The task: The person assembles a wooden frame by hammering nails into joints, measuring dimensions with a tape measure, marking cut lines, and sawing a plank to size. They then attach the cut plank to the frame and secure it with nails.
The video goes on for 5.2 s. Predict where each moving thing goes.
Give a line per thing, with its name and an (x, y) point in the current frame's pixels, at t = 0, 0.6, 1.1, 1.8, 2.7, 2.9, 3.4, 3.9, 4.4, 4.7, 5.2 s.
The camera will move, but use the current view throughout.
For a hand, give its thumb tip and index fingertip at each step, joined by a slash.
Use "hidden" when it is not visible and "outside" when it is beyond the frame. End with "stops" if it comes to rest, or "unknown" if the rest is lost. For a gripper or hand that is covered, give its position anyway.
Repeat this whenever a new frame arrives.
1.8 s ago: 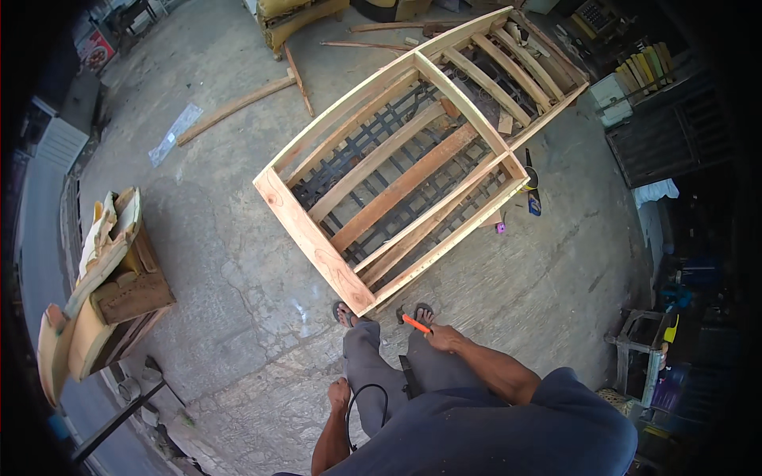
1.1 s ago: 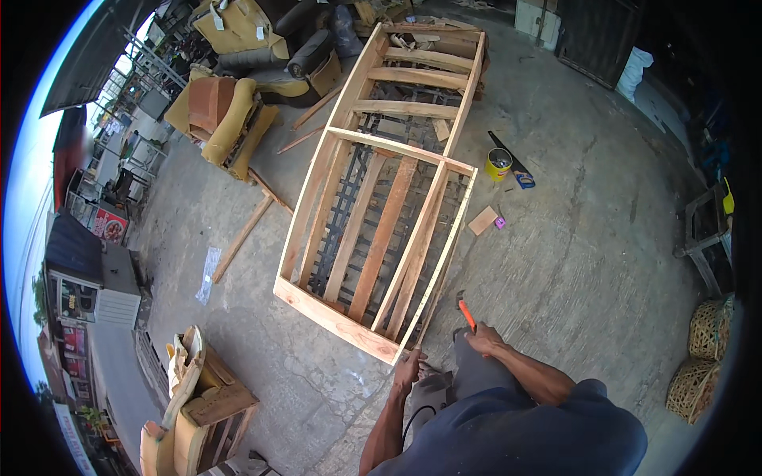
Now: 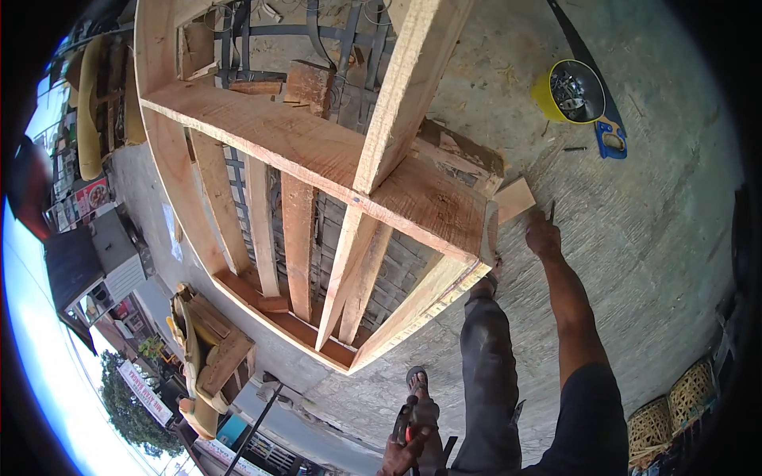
claw hammer with orange and black handle: (410, 431) (411, 420) (386, 432) outside outside outside (109, 381) (347, 325) (513, 371) (425, 392) (468, 389)
pink and turquoise tape measure: hidden hidden (496, 320) outside outside outside hidden hidden hidden hidden hidden
left hand: (423, 431)/(424, 424) (424, 418)/(430, 418) (403, 431)/(411, 428) outside outside outside (68, 331)/(77, 350) (378, 316)/(390, 328) (532, 377)/(524, 381) (460, 386)/(457, 387) (498, 389)/(487, 400)
right hand: (532, 231)/(531, 214) (507, 269)/(526, 254) (495, 313)/(510, 303) outside outside outside outside/(659, 438) unknown

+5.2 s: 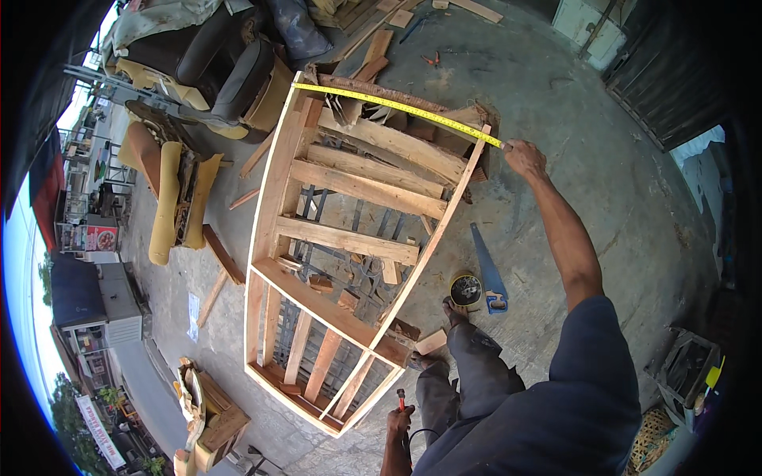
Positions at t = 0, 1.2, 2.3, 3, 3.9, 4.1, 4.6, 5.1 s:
claw hammer with orange and black handle: (402, 407) (395, 450) (382, 455) (386, 447) (366, 425) (373, 422) (409, 465) (414, 466)
pink and turquoise tape measure: (507, 146) (400, 343) (400, 343) (405, 341) (380, 399) (384, 420) (427, 465) (431, 465)
short dark pencil: (472, 312) (472, 312) (472, 312) (472, 312) (472, 312) (472, 312) (472, 312) (458, 348)
left hand: (412, 406)/(410, 413) (402, 449)/(402, 454) (389, 453)/(389, 456) (391, 445)/(393, 449) (369, 418)/(375, 414) (378, 415)/(384, 415) (414, 456)/(419, 459) (417, 459)/(424, 460)
right hand: (506, 147)/(509, 145) (395, 343)/(402, 340) (396, 345)/(405, 340) (399, 343)/(409, 337) (374, 392)/(381, 395) (386, 423)/(390, 424) (487, 321)/(484, 311) (476, 319)/(475, 312)

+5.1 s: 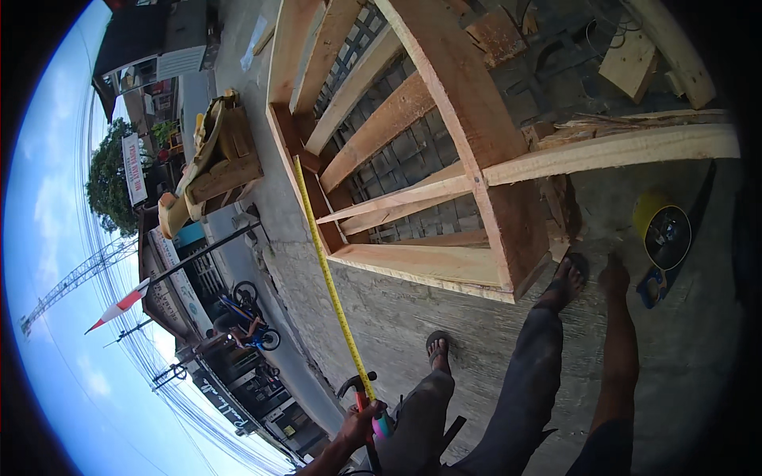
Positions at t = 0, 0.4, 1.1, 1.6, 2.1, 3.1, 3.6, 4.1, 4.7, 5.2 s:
claw hammer with orange and black handle: (363, 406) (331, 365) (310, 222) (342, 255) (342, 263) (347, 266) (346, 266) (346, 267) (331, 266) (302, 210)
pink and turquoise tape measure: (382, 425) (345, 379) (322, 237) (350, 270) (349, 277) (355, 275) (355, 275) (354, 276) (339, 277) (315, 224)
short dark pencil: (573, 298) (517, 327) (342, 374) (295, 265) (298, 221) (307, 221) (307, 221) (307, 221) (290, 214) (309, 231)
left hand: (373, 402)/(382, 406) (338, 356)/(346, 360) (315, 223)/(320, 228) (341, 253)/(350, 262) (341, 258)/(350, 272) (345, 258)/(356, 268) (346, 258)/(357, 267) (345, 258)/(356, 266) (331, 258)/(338, 262) (301, 216)/(314, 214)
right hand: (605, 267)/(610, 256) (531, 323)/(539, 320) (367, 373)/(383, 382) (312, 264)/(314, 256) (299, 229)/(308, 226) (315, 228)/(313, 219) (314, 226)/(312, 219) (314, 227)/(312, 219) (284, 223)/(292, 216) (294, 211)/(305, 211)

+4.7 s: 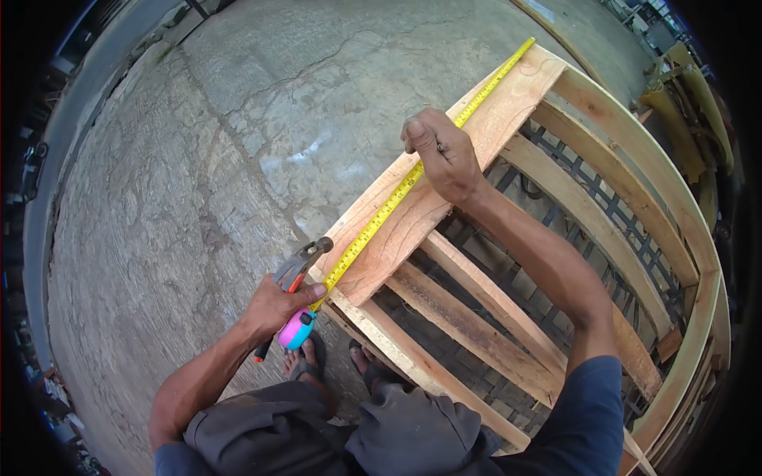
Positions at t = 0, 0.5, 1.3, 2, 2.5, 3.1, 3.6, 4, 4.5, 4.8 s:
claw hammer with orange and black handle: (293, 287) (586, 295) (522, 411) (502, 461) (500, 462) (498, 465) (531, 473) (528, 358) (494, 321) (542, 419)
pink and turquoise tape measure: (296, 330) (576, 352) outside outside outside outside (615, 465) (627, 431) outside outside
short dark pencil: (439, 146) (549, 335) outside hidden hidden hidden hidden hidden outside outside
left hand: (325, 285)/(311, 291) (590, 312)/(569, 316) (519, 426)/(518, 416) (496, 463)/(509, 456) (496, 462)/(508, 455) (495, 463)/(504, 456) outside/(522, 462) (531, 386)/(509, 369) (514, 332)/(485, 329) (542, 436)/(523, 415)
right hand: (408, 129)/(415, 143) (599, 291)/(575, 294) outside (632, 468)/(626, 468) (619, 475)/(617, 475) (619, 475)/(616, 475) (641, 442)/(633, 442) (655, 399)/(644, 402) outside outside

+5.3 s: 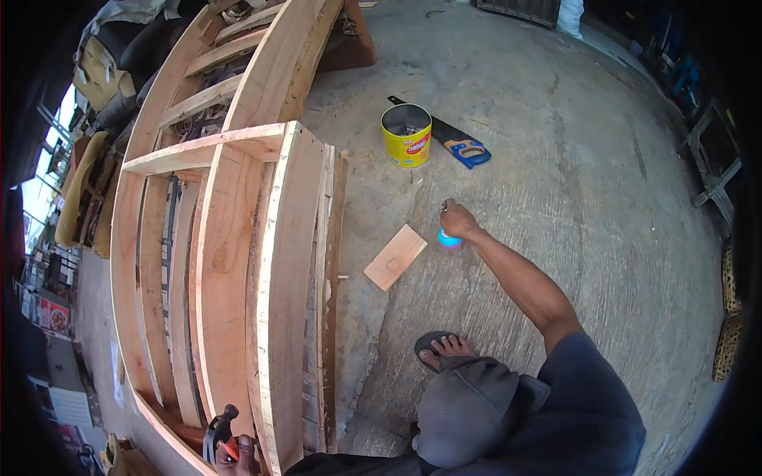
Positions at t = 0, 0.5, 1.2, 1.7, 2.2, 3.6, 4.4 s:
claw hammer with orange and black handle: (229, 449) (262, 462) (269, 454) outside hidden (198, 445) (201, 442)
pink and turquoise tape measure: (450, 237) (469, 236) (493, 234) (595, 338) outside outside outside
hand saw with blue handle: (450, 136) (450, 136) (456, 174) (562, 340) outside outside outside
left hand: (240, 433)/(241, 435) (271, 449)/(269, 455) (271, 449)/(274, 462) outside unknown
right hand: (441, 213)/(447, 205) (463, 180)/(463, 164) (477, 214)/(486, 208) (569, 318)/(573, 330) outside outside (188, 469)/(201, 475)

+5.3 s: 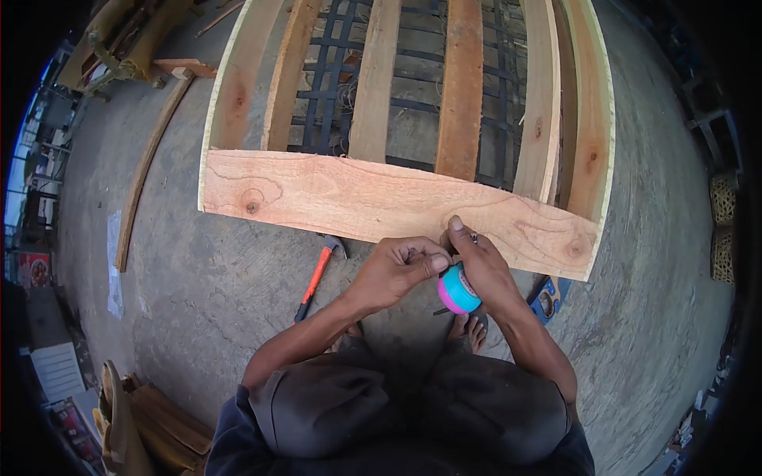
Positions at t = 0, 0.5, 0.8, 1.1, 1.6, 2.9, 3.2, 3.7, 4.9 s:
pink and turquoise tape measure: (458, 289) (469, 283) (473, 283) (482, 306) (582, 254) (585, 258) (585, 258) (575, 257) (594, 247)
short dark pencil: (473, 238) (506, 237) (507, 239) (484, 257) (579, 219) (583, 225) (583, 223) (581, 207) (575, 204)
left hand: (450, 263)/(454, 260) (463, 301)/(461, 265) (468, 290)/(460, 263) (432, 280)/(424, 273) (192, 152)/(196, 162) (547, 261)/(568, 230) (546, 260)/(568, 229) (548, 262)/(557, 239) (544, 265)/(556, 241)
right hand: (461, 219)/(448, 248) (498, 209)/(477, 237) (497, 212)/(476, 235) (468, 249)/(456, 256) (561, 220)/(564, 229) (578, 222)/(583, 227) (579, 220)/(585, 232) (566, 194)/(568, 204) (559, 195)/(565, 206)

